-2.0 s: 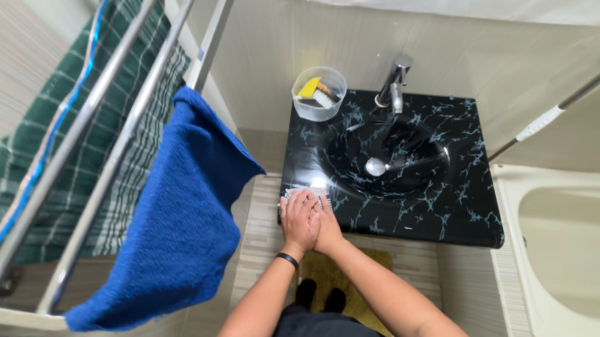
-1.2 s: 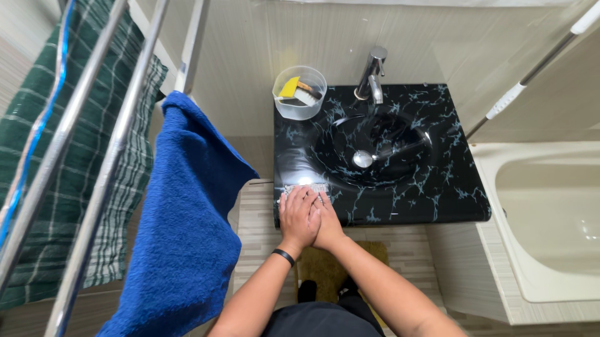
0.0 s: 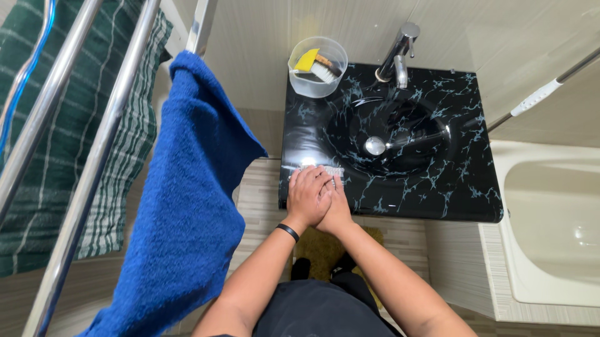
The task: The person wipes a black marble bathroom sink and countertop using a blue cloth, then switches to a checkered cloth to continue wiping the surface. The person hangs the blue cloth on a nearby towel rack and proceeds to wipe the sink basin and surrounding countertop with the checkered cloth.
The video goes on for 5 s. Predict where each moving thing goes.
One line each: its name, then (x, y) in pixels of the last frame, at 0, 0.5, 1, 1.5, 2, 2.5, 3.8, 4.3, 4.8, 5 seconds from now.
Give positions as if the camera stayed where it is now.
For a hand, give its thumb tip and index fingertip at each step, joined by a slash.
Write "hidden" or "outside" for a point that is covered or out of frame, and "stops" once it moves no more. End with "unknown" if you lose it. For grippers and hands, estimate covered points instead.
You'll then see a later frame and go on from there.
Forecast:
white checkered cloth: (320, 172) (313, 177) (300, 183) (293, 195) (295, 200) (295, 203) (327, 181) (312, 190) (310, 159) (320, 158)
left hand: (329, 194)/(328, 177) (322, 202)/(319, 183) (308, 208)/(301, 185) (290, 228)/(291, 223) (288, 215)/(298, 210) (286, 214)/(295, 210) (320, 207)/(315, 197) (314, 224)/(310, 204) (313, 190)/(309, 169) (322, 192)/(318, 171)
right hand: (305, 210)/(308, 180) (302, 213)/(300, 183) (292, 215)/(285, 191) (293, 231)/(285, 194) (298, 240)/(286, 210) (301, 240)/(286, 213) (319, 211)/(331, 173) (312, 223)/(314, 183) (309, 190)/(312, 154) (318, 190)/(325, 155)

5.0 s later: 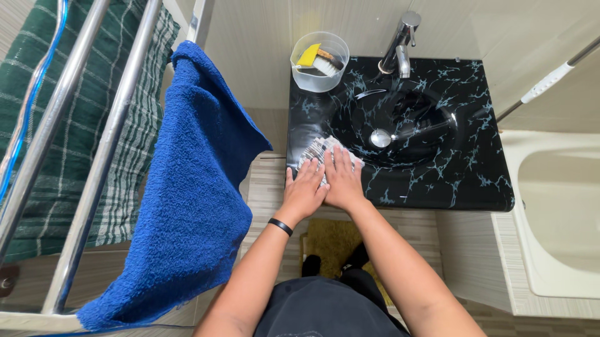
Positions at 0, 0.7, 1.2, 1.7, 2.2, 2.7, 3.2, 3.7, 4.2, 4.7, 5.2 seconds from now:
white checkered cloth: (324, 154) (316, 171) (313, 153) (317, 162) (319, 150) (346, 171) (371, 186) (356, 193) (313, 198) (296, 211) (319, 208)
left hand: (327, 187)/(322, 166) (316, 198)/(311, 178) (315, 181)/(310, 159) (319, 191)/(315, 167) (320, 177)/(316, 156) (341, 198)/(343, 175) (359, 215)/(368, 189) (342, 226)/(351, 196) (308, 240)/(305, 206) (300, 234)/(292, 209) (320, 230)/(325, 215)
right hand: (324, 185)/(329, 151) (313, 215)/(318, 173) (313, 193)/(315, 157) (317, 207)/(320, 166) (317, 196)/(324, 155) (340, 218)/(349, 177) (361, 231)/(375, 196) (349, 235)/(358, 202) (318, 241)/(317, 210) (310, 250)/(297, 225) (326, 247)/(317, 218)

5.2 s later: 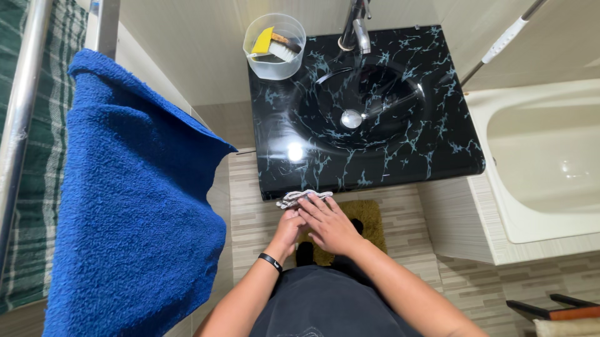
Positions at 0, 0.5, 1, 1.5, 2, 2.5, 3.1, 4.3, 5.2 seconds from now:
white checkered cloth: (302, 198) (312, 183) (304, 171) (308, 171) (307, 166) (295, 142) (277, 100) (264, 134) (277, 110)
left hand: (305, 219)/(309, 203) (316, 211)/(311, 198) (309, 190)/(300, 177) (304, 175)/(305, 181) (303, 168)/(304, 177) (295, 141)/(293, 152) (277, 105)/(269, 105) (272, 147)/(260, 140) (277, 114)/(271, 113)
right hand: (313, 236)/(300, 209) (319, 217)/(314, 185) (307, 202)/(305, 164) (308, 209)/(308, 165) (307, 202)/(304, 160) (299, 175)/(295, 134) (280, 132)/(279, 94) (278, 161)/(262, 127) (280, 145)/(281, 109)

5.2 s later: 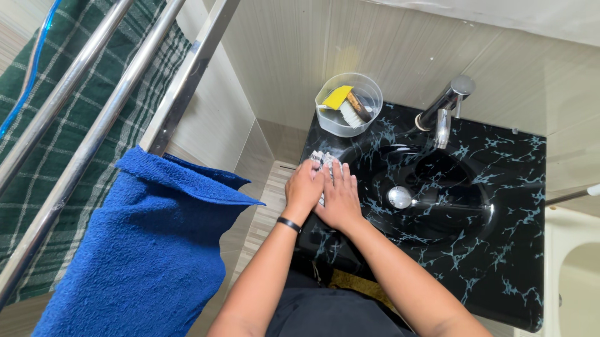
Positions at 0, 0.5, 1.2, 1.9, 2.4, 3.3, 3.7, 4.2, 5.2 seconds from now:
white checkered cloth: (323, 167) (327, 158) (337, 158) (338, 136) (346, 109) (391, 120) (400, 133) (387, 147) (362, 197)
clear plastic dipper with brushes: (349, 105) (343, 108) (340, 106) (307, 97) (294, 93) (338, 107) (342, 113) (343, 111) (333, 112)
left hand: (322, 171)/(316, 167) (327, 121)/(324, 141) (320, 120)/(323, 127) (291, 119)/(296, 127) (281, 119)/(287, 126) (318, 129)/(322, 136) (323, 131)/(327, 139) (328, 132)/(332, 147) (388, 216)/(372, 212)
right hand: (313, 201)/(328, 166) (313, 177)/(329, 150) (312, 176)/(318, 153) (318, 154)/(325, 133) (324, 128)/(330, 106) (366, 133)/(381, 113) (375, 148)/(390, 127) (359, 168)/(380, 143) (338, 222)/(336, 207)

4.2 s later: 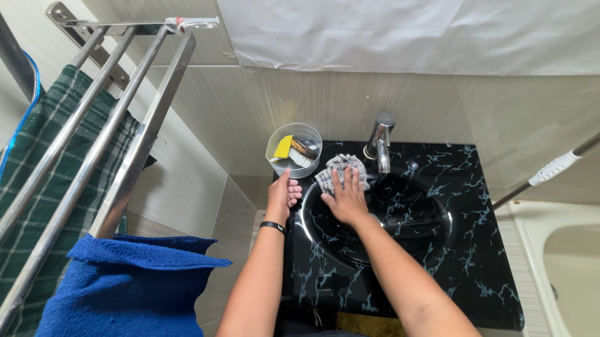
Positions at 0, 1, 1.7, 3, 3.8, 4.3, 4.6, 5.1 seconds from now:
white checkered cloth: (341, 171) (331, 220) (362, 257) (419, 299) (477, 308) (493, 309) (481, 316) (470, 322)
left hand: (288, 170)/(295, 182) (355, 233)/(344, 232) (365, 274)/(364, 256) outside/(428, 314) outside/(490, 330) outside outside outside
right hand: (322, 195)/(335, 169) (315, 249)/(312, 235) (322, 283)/(340, 250) (368, 324)/(398, 297) (415, 326)/(450, 305) (429, 316)/(468, 304) (419, 319)/(433, 308) (414, 324)/(426, 316)

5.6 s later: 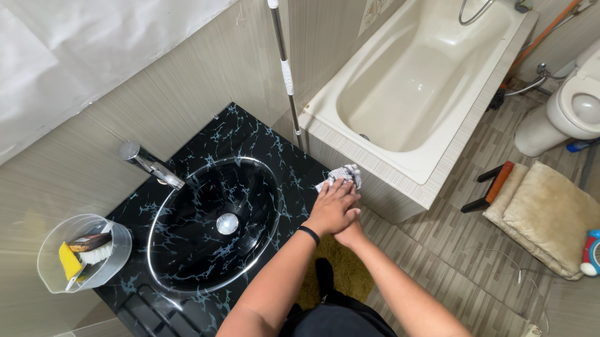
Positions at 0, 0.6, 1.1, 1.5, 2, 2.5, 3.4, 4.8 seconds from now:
white checkered cloth: (342, 178) (321, 166) (296, 153) (276, 142) (253, 125) (239, 112) (236, 110) (262, 143)
left hand: (358, 211)/(358, 196) (331, 191)/(327, 173) (310, 175)/(303, 159) (291, 161)/(282, 147) (269, 140)/(257, 129) (254, 124)/(243, 113) (249, 120)/(237, 111) (276, 162)/(264, 146)
right hand: (322, 215)/(342, 185) (309, 211)/(311, 174) (291, 195)/(288, 163) (279, 184)/(269, 154) (257, 165)/(245, 136) (245, 151)/(233, 123) (242, 146)/(230, 122) (259, 188)/(255, 156)

